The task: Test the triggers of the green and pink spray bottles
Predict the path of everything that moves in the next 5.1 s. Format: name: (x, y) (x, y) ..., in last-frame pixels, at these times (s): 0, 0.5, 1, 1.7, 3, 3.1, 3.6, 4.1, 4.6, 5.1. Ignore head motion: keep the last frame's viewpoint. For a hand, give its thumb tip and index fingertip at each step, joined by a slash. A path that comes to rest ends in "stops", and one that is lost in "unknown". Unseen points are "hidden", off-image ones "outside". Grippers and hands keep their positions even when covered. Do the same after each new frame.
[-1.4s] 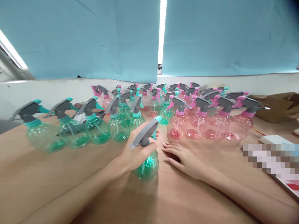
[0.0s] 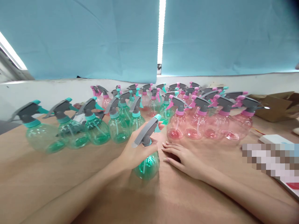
green spray bottle: (147, 154) (146, 155) (148, 154) (159, 154) (157, 119) (157, 118) (162, 116) stops
pink spray bottle: (178, 121) (178, 121) (178, 121) (178, 121) (178, 121) (178, 121) (178, 121) (178, 120) (182, 127) (182, 146)
left hand: (158, 143)/(161, 121) (156, 144)/(161, 136) (156, 143)/(161, 123) (167, 140)/(168, 123) (147, 160)/(152, 161) (147, 159)/(152, 161) (147, 158)/(152, 160) (148, 155)/(152, 158) (154, 157)/(158, 159) (187, 140)/(173, 115)
right hand: (166, 160)/(161, 151) (165, 161)/(161, 151) (166, 161)/(161, 151) (151, 181)/(156, 143) (153, 127)/(156, 112) (153, 126)/(157, 112) (172, 129)/(178, 122) (173, 121)/(184, 116) (175, 127)/(186, 121) (174, 156)/(177, 138)

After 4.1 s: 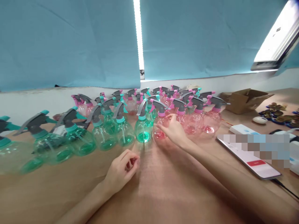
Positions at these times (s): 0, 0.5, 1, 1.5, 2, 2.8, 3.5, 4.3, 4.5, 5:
pink spray bottle: (161, 122) (165, 128) (163, 146) (150, 163) (139, 155) (141, 153) stops
left hand: (134, 160)/(138, 162) (140, 160)/(143, 162) (166, 140)/(154, 119) (156, 146)/(155, 133) (145, 141)/(150, 128) (147, 141)/(153, 128) (150, 142)/(156, 129) (148, 144)/(150, 141) (148, 143)/(153, 136) (151, 141)/(155, 127)
right hand: (156, 124)/(166, 118) (158, 129)/(168, 122) (156, 157)/(160, 139) (148, 185)/(152, 159) (160, 153)/(159, 156) (159, 163)/(155, 154) stops

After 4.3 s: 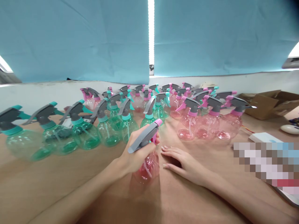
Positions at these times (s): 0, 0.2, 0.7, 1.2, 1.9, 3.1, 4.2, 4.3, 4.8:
left hand: (154, 146)/(157, 144) (154, 144)/(161, 138) (157, 143)/(163, 127) (159, 146)/(163, 123) (154, 149)/(160, 134) (155, 147)/(160, 139) (153, 148)/(159, 122) stops

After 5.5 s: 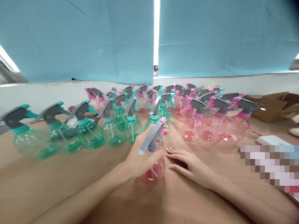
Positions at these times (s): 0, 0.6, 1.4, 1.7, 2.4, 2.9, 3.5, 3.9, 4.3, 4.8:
left hand: (160, 150)/(167, 130) (160, 149)/(164, 140) (161, 147)/(167, 126) (160, 147)/(166, 123) (160, 146)/(166, 121) (159, 147)/(166, 137) (159, 147)/(168, 128) stops

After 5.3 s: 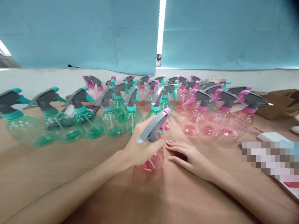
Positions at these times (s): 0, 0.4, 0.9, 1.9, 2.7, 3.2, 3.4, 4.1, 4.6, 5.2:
pink spray bottle: (152, 148) (151, 149) (153, 148) (184, 132) (174, 114) stops
left hand: (161, 138)/(168, 129) (161, 138)/(166, 131) (159, 137)/(167, 120) (179, 143)/(173, 121) (164, 152)/(168, 151) (178, 146)/(181, 145) (185, 147)/(187, 145) (177, 132)/(172, 123) (180, 122)/(166, 114) (178, 120)/(164, 113)
right hand: (171, 159)/(165, 149) (170, 159)/(165, 149) (170, 165)/(164, 148) (179, 141)/(183, 122) (171, 122)/(179, 111) (200, 117)/(207, 110) (190, 114)/(200, 106) (189, 118)/(195, 111) (187, 118)/(198, 107) (187, 119)/(198, 109)

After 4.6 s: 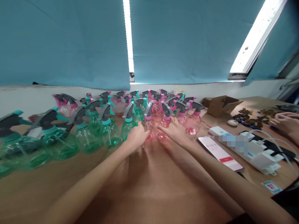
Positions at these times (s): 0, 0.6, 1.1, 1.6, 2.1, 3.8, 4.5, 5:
pink spray bottle: (149, 124) (148, 124) (148, 124) (148, 124) (147, 124) (142, 125) stops
pink spray bottle: (165, 124) (165, 125) (165, 126) (165, 126) (167, 126) (152, 152) (126, 156) (124, 157)
left hand: (152, 130)/(141, 125) (150, 129)/(139, 124) (136, 131)/(131, 126) (134, 130)/(120, 123) (135, 129)/(121, 125) (161, 138)/(157, 129) (129, 141)/(136, 133) (129, 143)/(133, 141)
right hand: (157, 126)/(166, 116) (157, 127)/(165, 117) (158, 127)/(167, 119) (158, 133)/(169, 123) (142, 129)/(151, 118) (143, 170)/(149, 146) (147, 154)/(147, 153) (145, 162)/(145, 149)

